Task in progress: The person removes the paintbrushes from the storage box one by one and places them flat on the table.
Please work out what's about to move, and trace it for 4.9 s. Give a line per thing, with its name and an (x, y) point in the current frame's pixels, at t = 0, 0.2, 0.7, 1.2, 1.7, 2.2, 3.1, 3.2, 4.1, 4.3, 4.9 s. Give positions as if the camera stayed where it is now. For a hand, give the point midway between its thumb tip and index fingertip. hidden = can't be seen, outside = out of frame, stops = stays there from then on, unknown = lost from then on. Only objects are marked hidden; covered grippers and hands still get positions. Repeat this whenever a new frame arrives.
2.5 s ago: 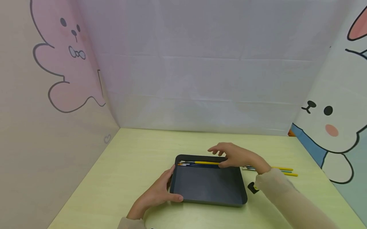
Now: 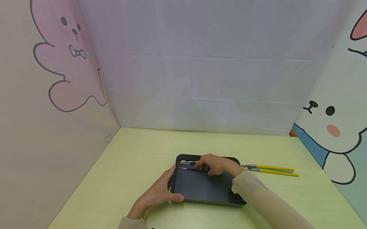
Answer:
thin black paintbrush: (201, 170) (201, 171) (201, 172) (208, 168) (216, 166) (226, 165) (241, 166) (244, 167) (262, 168) (266, 169) (272, 173)
right hand: (200, 171) (200, 171) (201, 172) (209, 168) (218, 167) (228, 166) (242, 168) (244, 168) (262, 170) (265, 170) (273, 175)

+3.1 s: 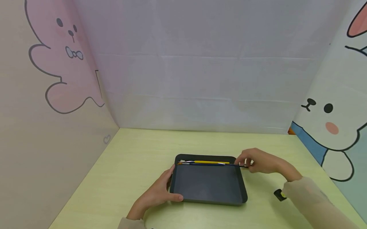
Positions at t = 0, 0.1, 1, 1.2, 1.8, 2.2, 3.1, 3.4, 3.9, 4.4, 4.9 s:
thin black paintbrush: (239, 165) (242, 166) (260, 167) (264, 169) (270, 173) (273, 175) (269, 172) (268, 171) stops
right hand: (241, 167) (243, 167) (261, 169) (264, 169) (272, 173) (271, 176) (270, 174) (270, 171) (253, 162) (234, 158) (220, 156)

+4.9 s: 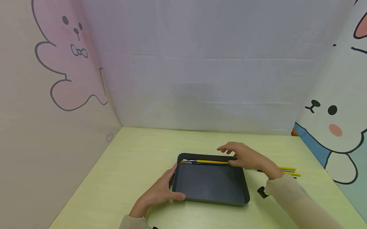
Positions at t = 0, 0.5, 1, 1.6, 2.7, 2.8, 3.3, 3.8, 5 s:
dark blue paintbrush with orange bristles: (205, 164) (205, 164) (205, 164) (205, 164) (204, 166) (205, 167) (205, 170) stops
right hand: (222, 156) (214, 159) (208, 163) (206, 165) (205, 168) (205, 169) (205, 171) (207, 172) (210, 171)

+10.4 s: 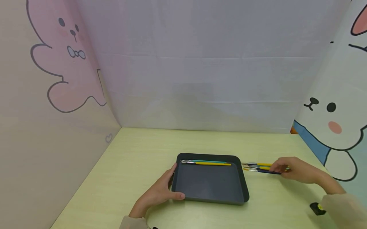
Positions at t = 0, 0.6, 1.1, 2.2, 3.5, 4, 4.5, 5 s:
right hand: (274, 174) (278, 175) (278, 174) (264, 164) (219, 158) (210, 160) (204, 164) (202, 166)

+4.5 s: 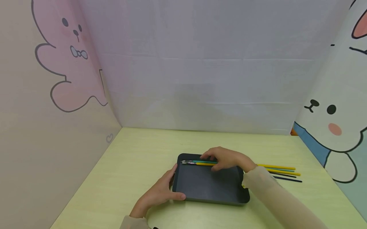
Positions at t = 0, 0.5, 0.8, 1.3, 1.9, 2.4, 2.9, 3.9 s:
yellow paintbrush with white bristles: (207, 164) (207, 164) (207, 165) (208, 169) (208, 172) (208, 173) (210, 169) (230, 165)
right hand: (205, 164) (203, 166) (203, 168) (203, 171) (204, 173) (204, 173) (207, 170) (229, 166)

